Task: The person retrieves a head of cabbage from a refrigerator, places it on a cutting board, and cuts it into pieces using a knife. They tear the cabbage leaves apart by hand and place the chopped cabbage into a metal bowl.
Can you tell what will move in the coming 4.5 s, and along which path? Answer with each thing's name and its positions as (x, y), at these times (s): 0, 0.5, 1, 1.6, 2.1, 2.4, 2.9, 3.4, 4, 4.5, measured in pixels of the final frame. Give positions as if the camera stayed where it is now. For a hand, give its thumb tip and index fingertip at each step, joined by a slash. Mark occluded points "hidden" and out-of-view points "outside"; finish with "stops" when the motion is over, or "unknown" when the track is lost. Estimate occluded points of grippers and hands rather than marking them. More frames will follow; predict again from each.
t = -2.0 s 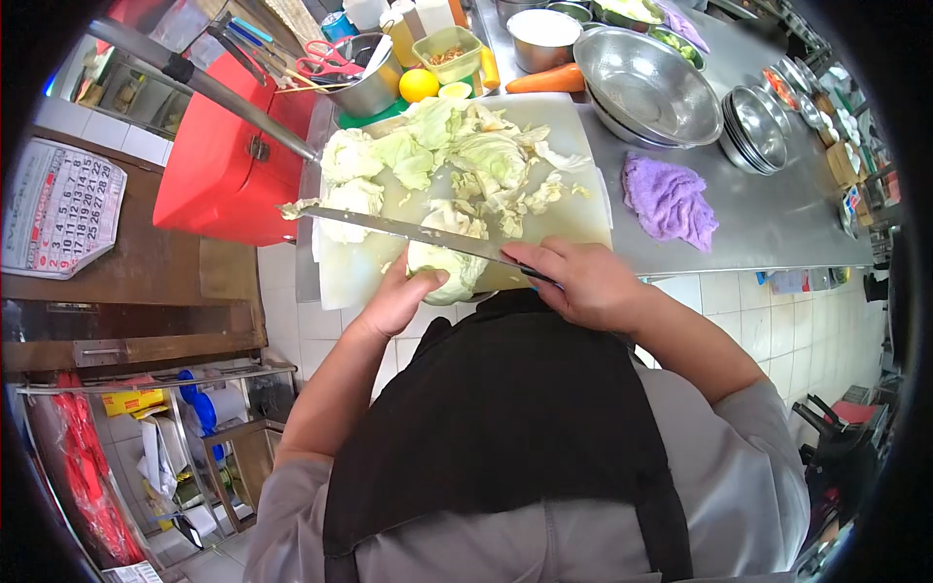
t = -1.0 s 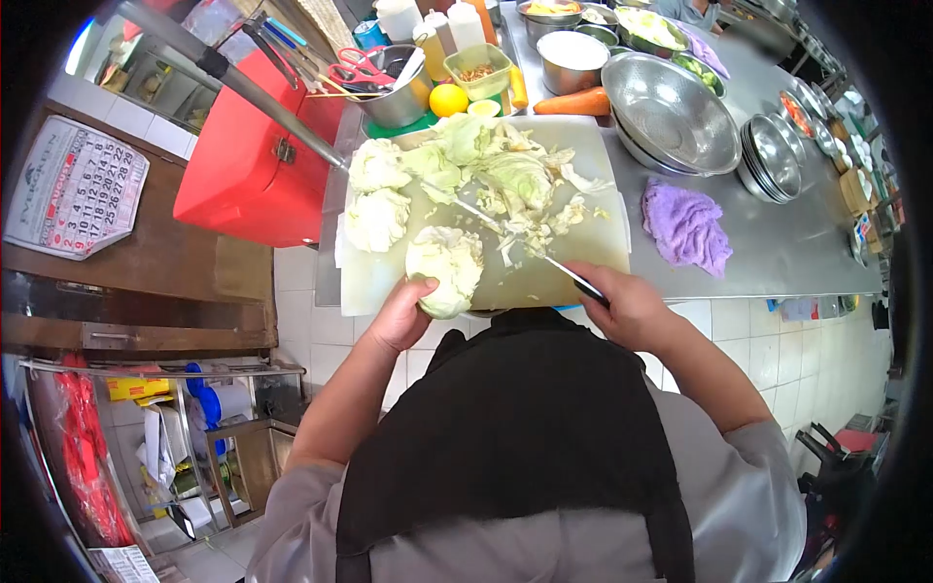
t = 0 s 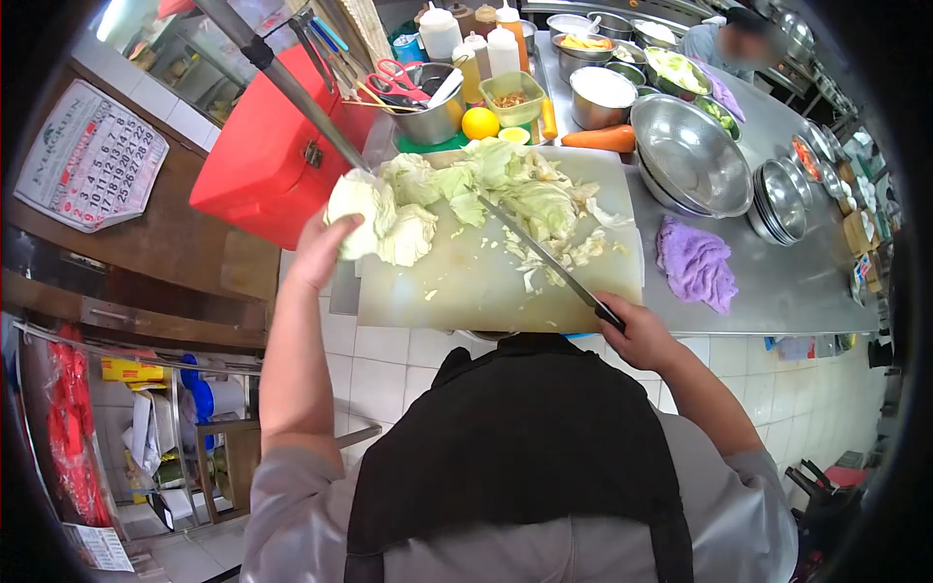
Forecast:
long black-handled knife: (554, 265) (553, 276) (549, 275) (615, 321) (631, 335) (628, 324) (618, 306) (576, 288) (583, 292) (567, 271)
round cabbage chunk: (360, 213) (397, 290) (395, 277) (411, 279) stops
leafy cabbage wedge: (541, 206) (541, 206) (541, 206) (541, 206) (553, 212) (543, 176) (498, 270) (504, 259) (510, 268) (514, 272)
left hand: (356, 216)/(359, 199) (397, 298)/(404, 275) (387, 283)/(380, 263) (515, 207)/(536, 166) (537, 222)/(567, 187) (544, 192)/(536, 162) (504, 254)/(495, 267) (512, 262)/(466, 228) (514, 265)/(482, 251) (522, 269)/(475, 238)
right hand: (603, 326)/(594, 297) (620, 341)/(610, 317) (627, 344)/(614, 320) (622, 366)/(611, 348) (630, 364)/(617, 341) (629, 356)/(615, 336) (634, 342)/(627, 322) (619, 341)/(614, 315) (644, 361)/(636, 332) (607, 338)/(600, 316)

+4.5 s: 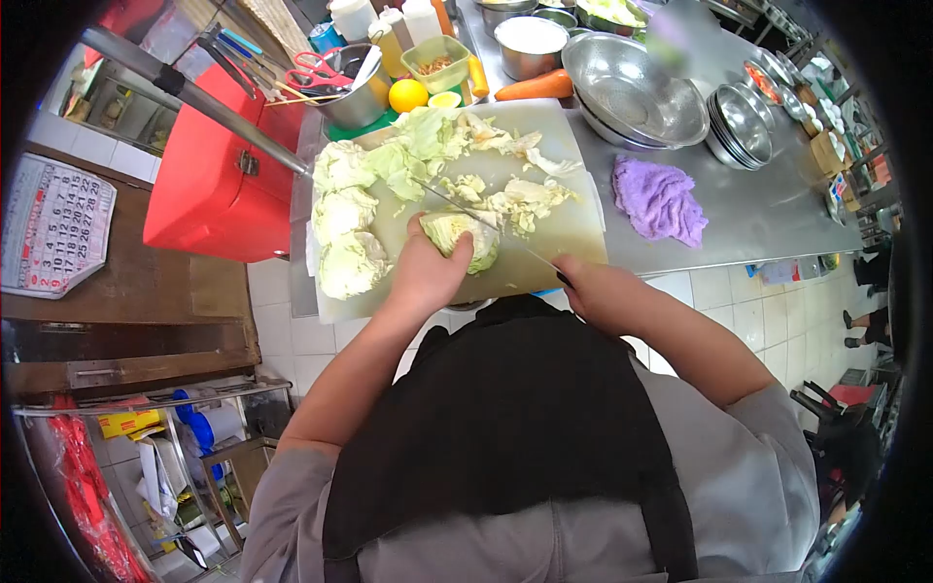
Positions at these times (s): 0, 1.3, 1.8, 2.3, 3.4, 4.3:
long black-handled knife: (499, 232) (634, 206) (634, 206) (634, 206) (634, 206) (609, 184)
leafy cabbage wedge: (462, 240) (420, 212) (435, 212) (432, 202) (414, 195) (419, 213)
pile of cabbage trimmings: (525, 203) (525, 203) (506, 203) (487, 204) (490, 216) (517, 179)
left hand: (467, 236)/(415, 213) (368, 189)/(425, 178) (388, 185)/(430, 169) (392, 186)/(435, 175) (401, 197)/(426, 189) (390, 207)/(417, 195)
right hand: (572, 292)/(561, 270) (555, 206)/(547, 193) (482, 215)/(461, 209) (480, 211)/(468, 191) (505, 228)/(500, 194) (619, 216)/(621, 198)

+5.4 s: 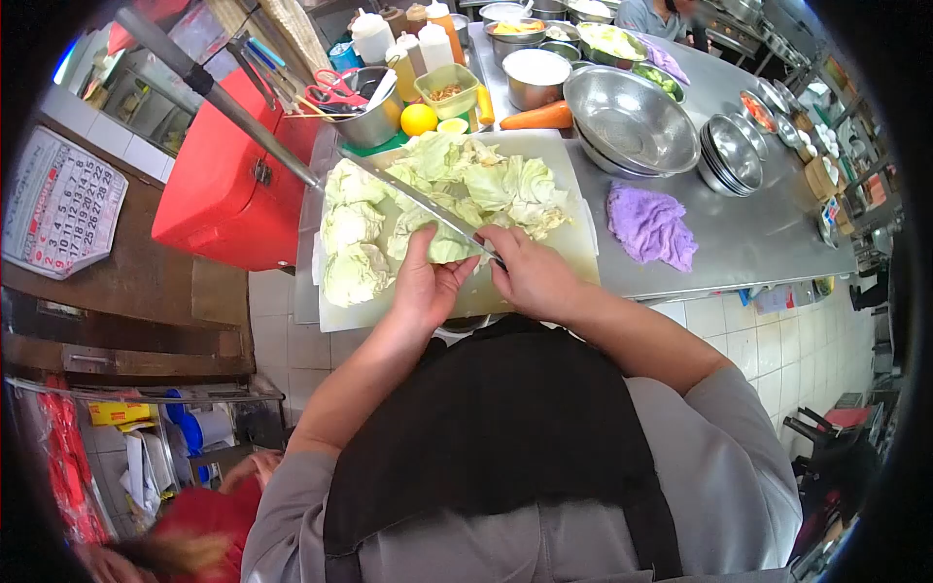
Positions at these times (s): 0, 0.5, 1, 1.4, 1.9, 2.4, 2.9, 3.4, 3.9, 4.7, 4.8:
long black-handled knife: (430, 206) (475, 226) (518, 238) (450, 251) (464, 240) (466, 229) (469, 240) (445, 251) (522, 233) (452, 269) (461, 261)
leafy cabbage wedge: (437, 230) (434, 239) (433, 244) (472, 276) (479, 274) (460, 268) (466, 271) (452, 271) (444, 269) (468, 284) (462, 288)
left hand: (431, 224)/(450, 219) (406, 231)/(438, 224) (435, 254)/(443, 232) (470, 258)/(469, 257) (475, 260)/(480, 266) (452, 263)/(458, 255) (457, 266)/(465, 263) (443, 278)/(454, 259) (426, 290)/(441, 258) (454, 303)/(457, 280) (454, 301)/(460, 277)
right hand: (499, 269)/(488, 236) (549, 289)/(541, 258) (562, 276)/(550, 248) (542, 283)/(518, 259) (550, 276)/(527, 249) (550, 273)/(529, 247) (553, 276)/(531, 251) (545, 281)/(518, 257) (575, 268)/(555, 243) (553, 288)/(520, 263) (558, 284)/(527, 258)

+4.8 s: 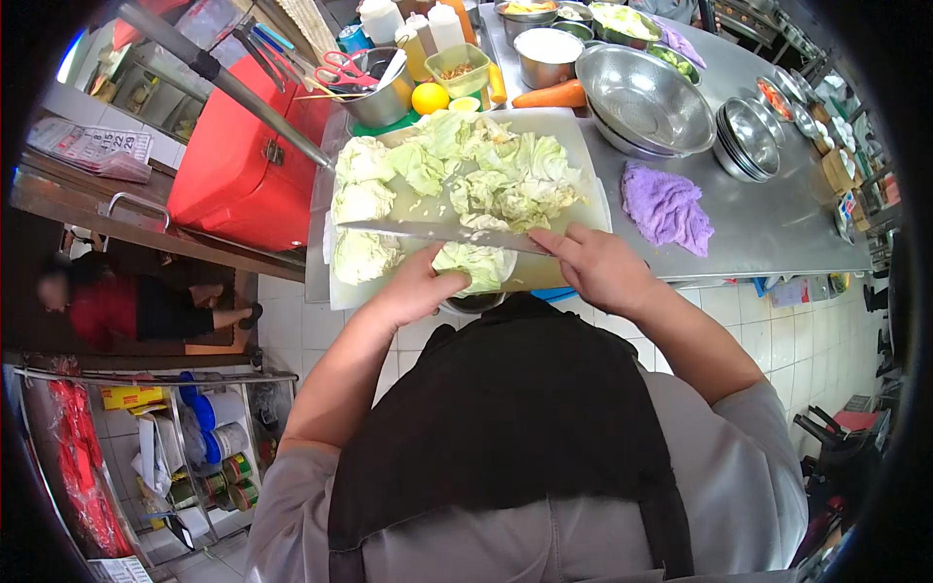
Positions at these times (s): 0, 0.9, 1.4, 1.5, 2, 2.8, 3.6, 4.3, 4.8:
long black-handled knife: (469, 236) (546, 196) (632, 187) (634, 190) (636, 202) (638, 202) (727, 214) (718, 219) (718, 219)
leafy cabbage wedge: (472, 265) (449, 265) (397, 249) (354, 222) (333, 177) (348, 179) stops
steel colander bowl: (646, 99) (646, 99) (646, 99) (646, 99) (646, 99) (646, 99) (646, 99) (651, 78) (767, 105)
left hand: (463, 278)/(470, 254) (444, 289)/(438, 253) (395, 274)/(380, 243) (352, 253)/(335, 224) (321, 177)/(332, 163) (314, 163)/(327, 161) (237, 186)/(248, 174) (224, 214)/(231, 183) (406, 195)/(420, 173)
right hand: (570, 262)/(538, 235) (606, 260)/(595, 236) (660, 249)/(660, 228) (664, 248)/(666, 224) (661, 252)/(661, 228) (656, 254)/(661, 232) (730, 256)/(739, 245) (687, 118)/(685, 110) (788, 167)/(786, 152)

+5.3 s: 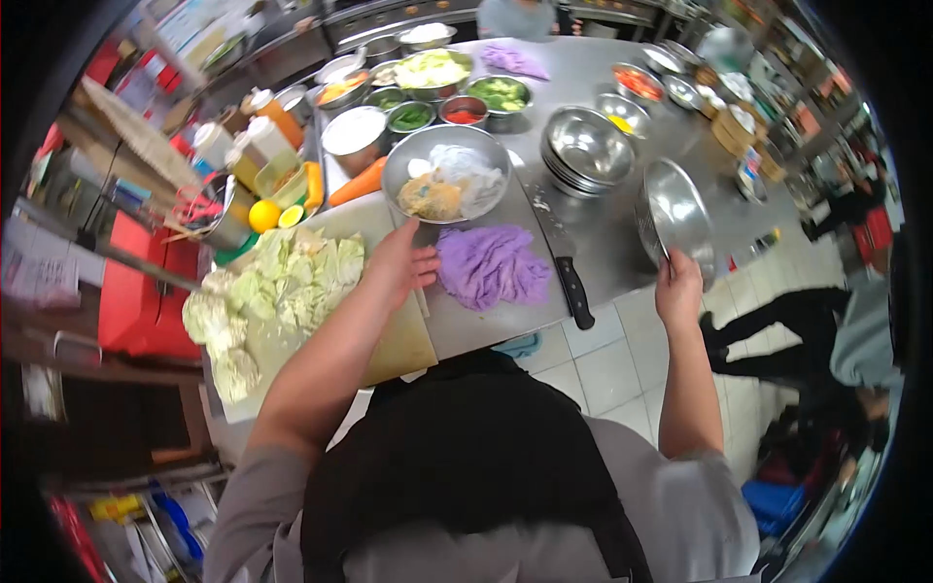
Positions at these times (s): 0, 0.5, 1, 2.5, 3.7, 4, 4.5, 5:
steel colander bowl: (676, 222) (665, 217) (652, 228) stops
metal bowl with food scraps: (446, 175) (429, 168) (206, 423) (344, 406) (339, 443) (330, 446) (325, 440) (320, 450)
pile of cabbage trimmings: (321, 281) (321, 281) (321, 281) (334, 396) (331, 462) (324, 454) (327, 443) (323, 456)
bunch of loose cabbage leaves: (264, 274) (264, 274) (264, 274) (264, 274) (264, 274) (264, 274) (264, 274) (261, 298)
left hand: (415, 219)/(412, 231) (402, 218)/(416, 216) (216, 479)/(221, 465) (327, 428)/(348, 434) (337, 471)/(343, 462) (321, 469)/(329, 461) (318, 471)/(327, 467) (320, 485)/(328, 479)
right hand: (662, 261)/(666, 250) (663, 241)/(668, 223) (341, 331)/(323, 306) (318, 367)/(301, 351) (338, 457)/(317, 449) (321, 454)/(303, 445) (270, 275)/(265, 241) (264, 297)/(258, 274)

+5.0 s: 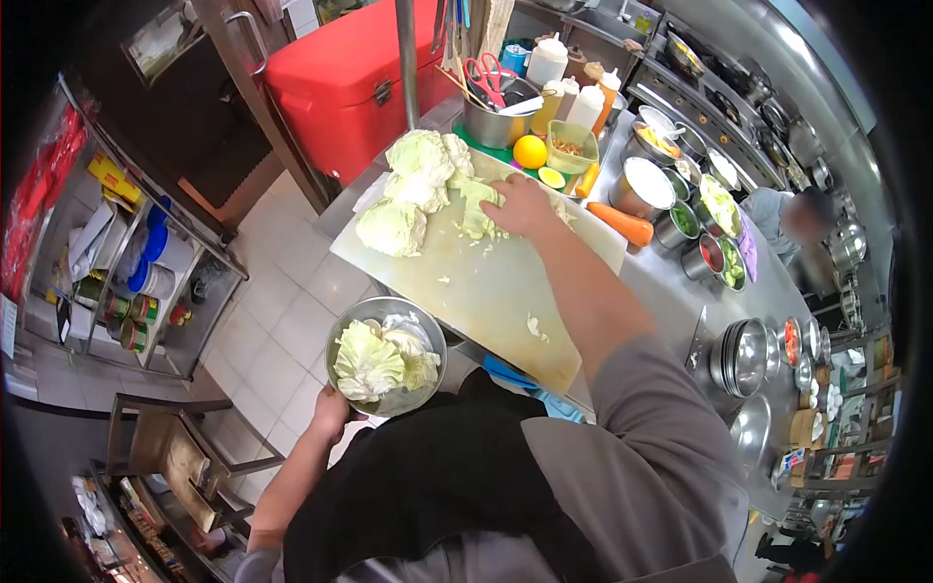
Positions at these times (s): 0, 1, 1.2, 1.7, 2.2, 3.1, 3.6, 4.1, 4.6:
metal bowl with food scraps: (386, 356) (403, 347) (406, 355) (403, 350) (408, 351) (408, 357) (419, 355) (414, 351) (405, 347)
pile of cabbage trimmings: (376, 360) hidden hidden (393, 368) (393, 369) (395, 374) (407, 368) (402, 366) (393, 363)
bunch of loose cabbage leaves: (480, 204) (375, 357) (387, 363) (403, 347) (407, 348) (407, 360) (417, 357) (412, 352) (401, 348)
small cabbage scraps: (547, 238) (547, 238) (547, 238) (550, 230) (500, 244) (415, 337) (426, 334) (419, 326) (409, 321)
left hand: (349, 379)/(354, 378) (367, 360)/(372, 359) (367, 371)/(370, 365) (364, 368)/(367, 364) (371, 364)/(372, 362) (367, 374)/(370, 365) (379, 364)/(382, 356) (375, 363)/(377, 356) (367, 362)/(369, 358)
right hand: (485, 207)/(494, 185) (388, 361)/(374, 344) (392, 379)/(380, 349) (555, 252)/(589, 219) (471, 231)/(476, 216) (529, 274)/(532, 246) (450, 346)/(456, 304) (531, 259)/(552, 232) (517, 223)/(535, 199)

